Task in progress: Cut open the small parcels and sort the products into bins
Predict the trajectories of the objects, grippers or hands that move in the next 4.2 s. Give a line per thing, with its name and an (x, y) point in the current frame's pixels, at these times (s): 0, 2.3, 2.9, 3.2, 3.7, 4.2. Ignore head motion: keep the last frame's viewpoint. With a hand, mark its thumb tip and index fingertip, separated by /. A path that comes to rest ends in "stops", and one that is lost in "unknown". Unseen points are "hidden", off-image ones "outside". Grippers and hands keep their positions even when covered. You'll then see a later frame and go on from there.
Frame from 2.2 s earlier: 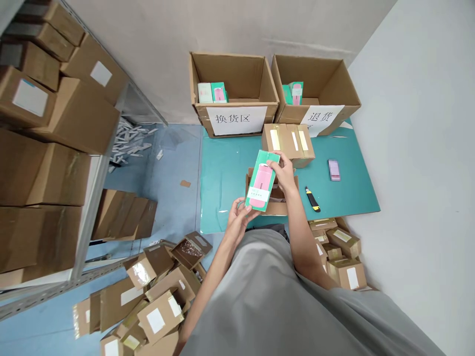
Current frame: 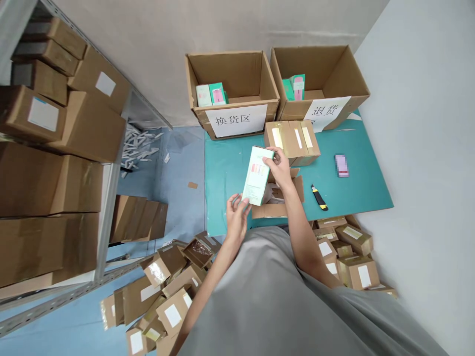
green and pink product box: (258, 176) (268, 175) (288, 187) (281, 192) (265, 176) (251, 122)
left hand: (250, 199)/(240, 196) (249, 176)/(247, 182) (266, 169)/(262, 188) (267, 191)/(266, 196) (265, 190)/(259, 178) (249, 134)/(245, 131)

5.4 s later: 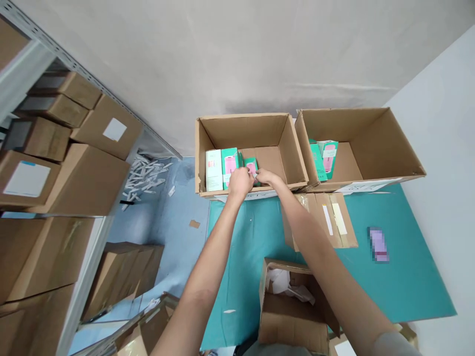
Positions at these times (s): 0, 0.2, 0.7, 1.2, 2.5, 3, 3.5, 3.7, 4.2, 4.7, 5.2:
open cardboard box with packing paper: (292, 305) (292, 305) (292, 305) (292, 283) (244, 320) outside outside stops
left hand: (247, 174)/(249, 173) (247, 170)/(252, 169) (246, 270)/(248, 267) (256, 284)/(263, 275) unknown
right hand: (253, 178)/(252, 178) (253, 168)/(247, 166) (364, 281)/(353, 267) (333, 301)/(321, 295) outside/(251, 349) outside outside outside outside/(290, 353) (340, 269)/(345, 248) (325, 233)/(346, 219)

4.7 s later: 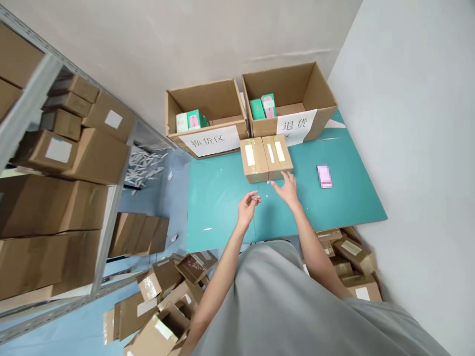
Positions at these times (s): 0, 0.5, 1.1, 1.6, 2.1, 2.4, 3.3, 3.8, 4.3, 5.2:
taped parcel with two white strips: (278, 156) (279, 151) (292, 184) (237, 220) (238, 216) (239, 216) (244, 214) stops
left hand: (257, 196)/(257, 194) (271, 194)/(269, 193) (244, 210)/(245, 209) (220, 224)/(221, 210) (219, 235)/(218, 219) (223, 233)/(224, 220) (223, 233)/(225, 230) (218, 219)/(219, 218) (224, 230)/(224, 224) (222, 222)/(225, 222)
right hand: (270, 181)/(280, 172) (269, 167)/(289, 157) (284, 202)/(307, 191) (246, 247)/(252, 217) (255, 232)/(262, 207) (253, 229)/(257, 218) (265, 223)/(266, 220) (264, 209)/(266, 210) (270, 220)/(270, 218) (265, 212)/(268, 219)

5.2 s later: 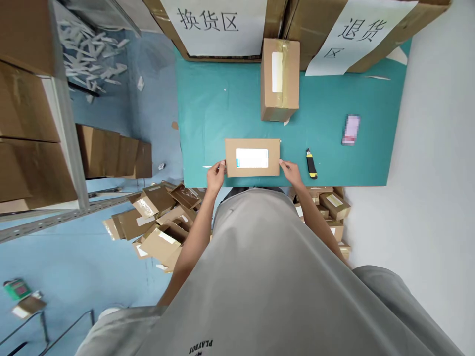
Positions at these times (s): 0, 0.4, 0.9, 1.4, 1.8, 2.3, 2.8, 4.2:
taped parcel with two white strips: (252, 157) (253, 157) (253, 160) (251, 159) (252, 153) (249, 158) (251, 153) (273, 157)
left hand: (225, 162)/(227, 162) (230, 177)/(231, 173) (224, 159)/(225, 161) (225, 175)/(225, 167) (229, 170)/(229, 163) (220, 163)/(225, 168) (228, 172)/(227, 172) (292, 164)/(294, 164)
right hand: (279, 160)/(277, 168) (273, 174)/(275, 179) (278, 156)/(277, 162) (273, 172)/(276, 165) (273, 168)/(273, 166) (277, 165)/(274, 167) (274, 170)/(274, 172) unknown

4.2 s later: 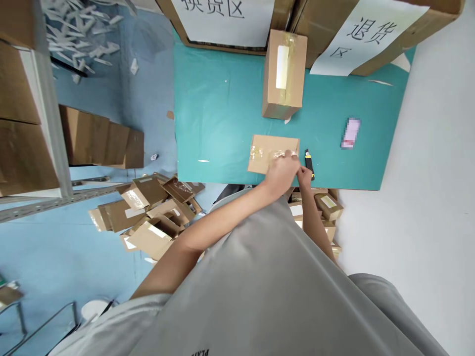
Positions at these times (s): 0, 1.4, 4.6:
taped parcel with two white strips: (272, 155) (228, 155) (251, 153)
black and yellow utility knife: (309, 163) (309, 163) (286, 157)
left hand: (291, 164)/(293, 164) (198, 153)/(201, 152) (225, 128)/(220, 129)

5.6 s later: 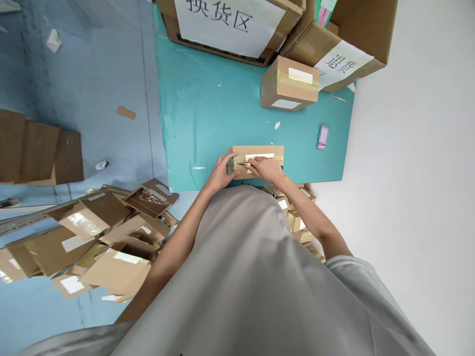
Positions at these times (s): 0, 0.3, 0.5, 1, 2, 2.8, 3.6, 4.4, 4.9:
taped parcel with two white strips: (257, 161) (256, 162) (256, 162) (256, 160) (264, 160) (256, 151) (266, 157) stops
black and yellow utility knife: (249, 165) (248, 165) (248, 164) (272, 156) (298, 161) (291, 167) (275, 174) (253, 169) (253, 179)
left hand: (238, 173)/(237, 155) (238, 173)/(238, 154) (238, 173)/(237, 155) (236, 171)/(232, 153) (253, 153)/(243, 152) (226, 151)/(218, 148) (251, 149)/(248, 142) stops
right hand: (245, 167)/(249, 165) (245, 165)/(249, 163) (244, 164)/(247, 162) (266, 159)/(263, 162) (289, 163)/(287, 162) (283, 157)/(282, 160) (269, 173)/(265, 168) (255, 174)/(255, 171) (260, 185)/(256, 182)

